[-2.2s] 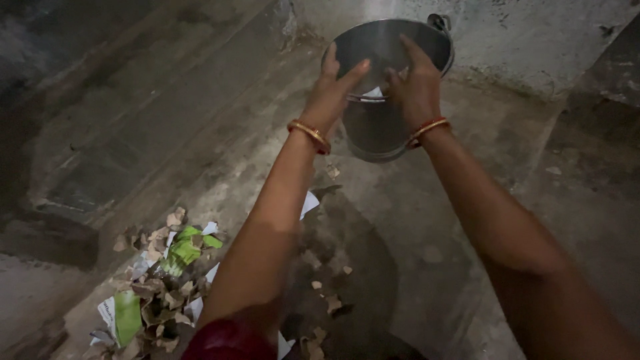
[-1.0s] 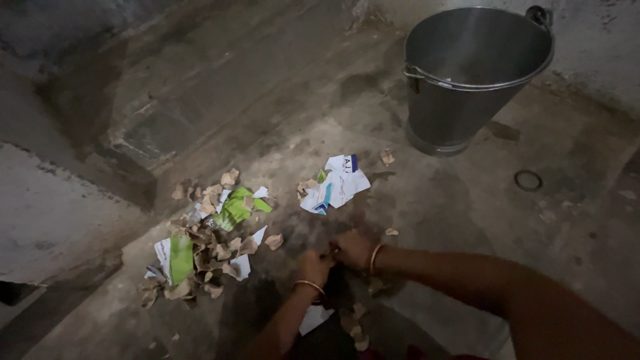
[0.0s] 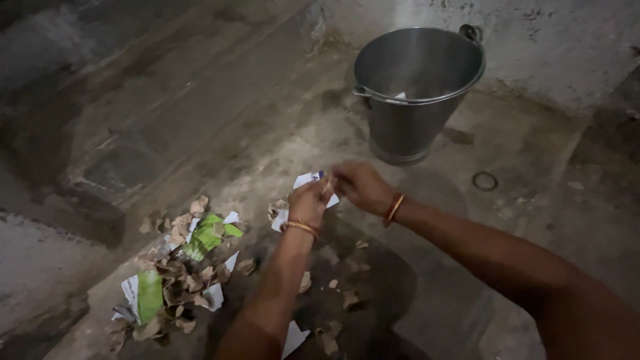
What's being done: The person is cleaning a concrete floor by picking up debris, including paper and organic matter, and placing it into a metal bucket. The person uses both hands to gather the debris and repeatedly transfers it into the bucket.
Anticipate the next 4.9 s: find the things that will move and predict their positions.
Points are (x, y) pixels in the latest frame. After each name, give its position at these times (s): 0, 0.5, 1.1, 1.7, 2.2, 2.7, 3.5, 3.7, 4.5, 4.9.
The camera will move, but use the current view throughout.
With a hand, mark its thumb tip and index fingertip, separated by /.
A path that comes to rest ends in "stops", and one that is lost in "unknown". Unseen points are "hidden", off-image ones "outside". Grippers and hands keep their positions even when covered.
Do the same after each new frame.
triangular white paper scrap: (231, 262) (231, 262) (231, 262) (233, 263) (288, 259) stops
handful of brown scraps: (329, 184) (371, 87) hidden hidden hidden hidden hidden hidden hidden hidden
handful of brown scraps: hidden hidden hidden hidden (312, 277) (324, 264) (313, 246) (321, 240) (323, 232) (319, 234)
left hand: (321, 181)/(324, 180) (352, 79)/(351, 82) (271, 221)/(267, 215) (259, 278)/(239, 265) (300, 278)/(301, 270) (317, 261)/(315, 252) (302, 232)/(303, 231) (311, 230)/(311, 227) (321, 231)/(319, 232) (317, 230)/(314, 232)
right hand: (337, 183)/(340, 179) (391, 88)/(397, 88) (363, 196)/(347, 185) (324, 265)/(321, 247) (324, 281)/(312, 264) (331, 263)/(327, 259) (315, 245)/(308, 236) (321, 233)/(320, 228) (328, 235)/(324, 226) (336, 247)/(332, 246)

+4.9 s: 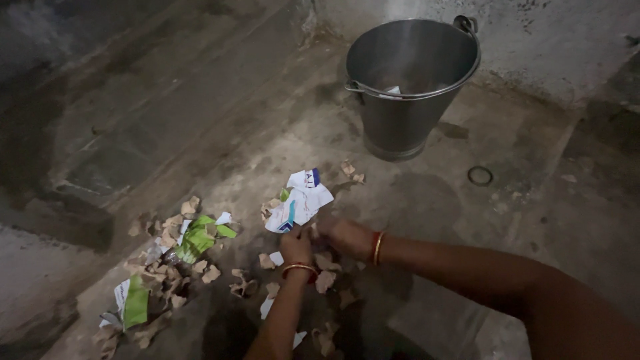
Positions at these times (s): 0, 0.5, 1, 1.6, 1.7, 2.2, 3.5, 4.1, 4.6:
handful of brown scraps: (314, 233) (367, 94) hidden hidden hidden hidden hidden hidden hidden
handful of brown scraps: hidden hidden hidden (343, 263) (336, 263) (319, 268) (327, 238) (319, 229) (334, 174)
left hand: (312, 229)/(310, 230) (363, 106)/(361, 84) (367, 200)/(367, 184) (340, 280)/(345, 271) (327, 276)/(332, 260) (322, 292)/(329, 278) (325, 239)/(323, 237) (315, 224)/(318, 225) (330, 184)/(331, 185)
right hand: (332, 246)/(328, 244) (376, 102)/(371, 90) (380, 155)/(366, 137) (357, 263)/(346, 247) (357, 269)/(346, 262) (367, 187)/(354, 175) (332, 239)/(323, 230) (324, 230)/(319, 226) (345, 160)/(330, 149)

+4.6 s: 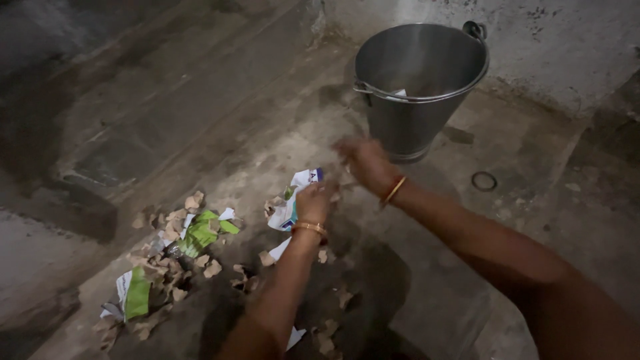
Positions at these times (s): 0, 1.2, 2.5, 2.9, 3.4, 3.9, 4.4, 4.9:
handful of brown scraps: hidden hidden (326, 243) (316, 222) (339, 175) (398, 87) hidden hidden
left hand: (333, 182)/(334, 184) (309, 251)/(310, 247) (325, 242)/(320, 240) (318, 229)/(320, 232) (344, 182)/(346, 181) (393, 90)/(395, 84) (370, 122)/(359, 90) (327, 244)/(328, 236)
right hand: (349, 159)/(335, 148) (353, 182)/(342, 163) (332, 245)/(325, 238) (322, 220)/(323, 213) (350, 159)/(341, 154) (407, 89)/(405, 76) (388, 116)/(385, 99) (342, 244)/(334, 238)

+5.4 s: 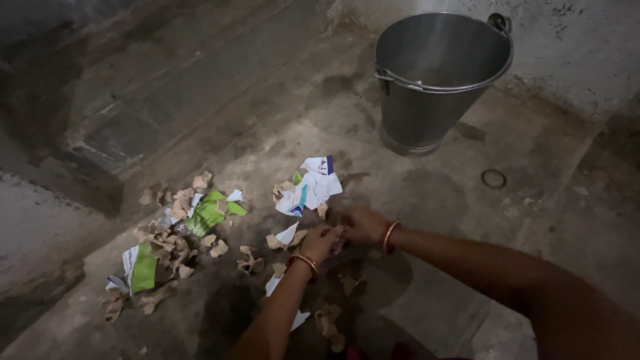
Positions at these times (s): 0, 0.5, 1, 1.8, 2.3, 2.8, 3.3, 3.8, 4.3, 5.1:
green and white printed paper: (139, 267) (139, 267) (139, 267) (216, 231) (222, 240) stops
crumpled green paper: (207, 213) (207, 213) (207, 213) (242, 186) stops
triangular white paper scrap: (287, 234) (287, 234) (287, 234) (287, 234) (312, 233) hidden hidden hidden hidden (303, 232)
small white paper scrap: (235, 196) (235, 196) (235, 196) (271, 176) stops
handful of brown scraps: hidden hidden hidden (283, 249) (328, 245) (332, 227) (337, 229) (351, 156) hidden hidden
left hand: (340, 229)/(340, 235) (340, 222)/(333, 218) (276, 235)/(264, 217) (266, 241)/(239, 227) (327, 260)/(320, 231) (329, 240)/(325, 210) (340, 229)/(337, 229) (337, 156)/(335, 156) (410, 76)/(395, 46) (332, 263)/(321, 240)
right hand: (342, 233)/(337, 222) (342, 223)/(336, 220) (370, 197)/(373, 186) (319, 251)/(304, 222) (330, 242)/(322, 236) (347, 226)/(333, 217) (345, 232)/(343, 223) (370, 149)/(370, 145) (435, 79)/(441, 49) (342, 259)/(325, 230)

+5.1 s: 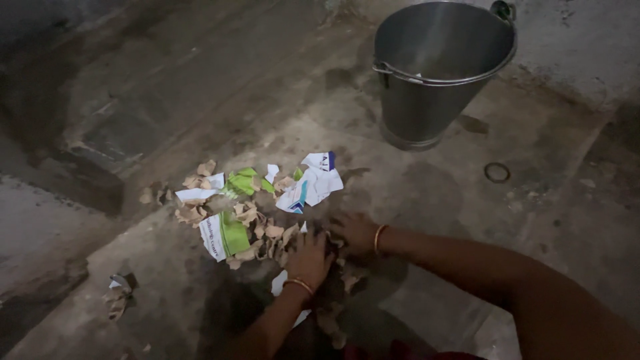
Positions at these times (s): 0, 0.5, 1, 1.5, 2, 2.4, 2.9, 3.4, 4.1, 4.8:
green and white printed paper: (224, 235) (224, 235) (224, 235) (224, 235) (224, 235) (224, 235) (224, 235) (240, 233) (254, 233) (254, 233)
triangular white paper scrap: (304, 227) (319, 239) (344, 259) stops
handful of brown scraps: (332, 245) (333, 248) (340, 163) (356, 134) (367, 135) (409, 57) hidden hidden hidden hidden
handful of brown scraps: hidden hidden hidden hidden hidden hidden hidden (295, 264) (317, 257) (329, 206)
left hand: (333, 258)/(322, 235) (335, 250)/(332, 247) (337, 165)/(338, 165) (346, 130)/(349, 126) (364, 123)/(366, 120) (415, 54)/(404, 32) (322, 186)/(304, 172) (264, 251)/(237, 247) (318, 289)/(325, 273) (323, 207)/(317, 206)
right hand: (343, 254)/(326, 226) (339, 250)/(331, 241) (349, 164)/(347, 160) (361, 123)/(359, 123) (420, 63)/(415, 61) (438, 53)/(456, 8) (341, 196)/(335, 175) (314, 279)/(304, 245) (354, 277)/(342, 269) (341, 204)/(328, 192)

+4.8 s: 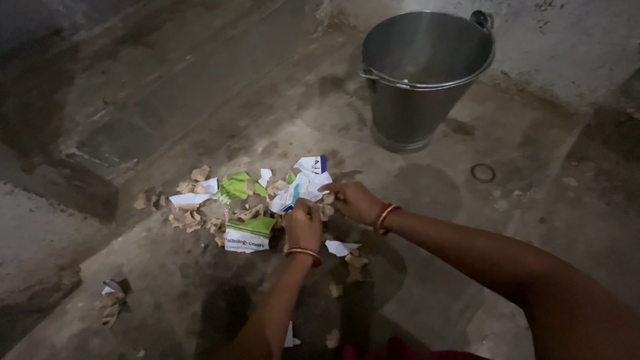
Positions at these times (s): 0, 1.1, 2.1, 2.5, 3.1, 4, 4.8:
green and white printed paper: (249, 234) (249, 234) (249, 234) (249, 234) (249, 234) (249, 234) (228, 245)
handful of brown scraps: (324, 204) (339, 201) (331, 187) (334, 177) (333, 178) hidden hidden
left hand: (317, 206)/(312, 205) (337, 205)/(335, 194) (320, 185)/(325, 184) (321, 185)/(326, 181) (328, 178)/(331, 174) (391, 41)/(376, 26) (303, 262)/(289, 235)
right hand: (335, 202)/(323, 190) (343, 208)/(343, 195) (336, 181)/(341, 176) (340, 168)/(343, 166) (345, 177)/(336, 167) (457, 54)/(460, 31) (321, 252)/(311, 228)

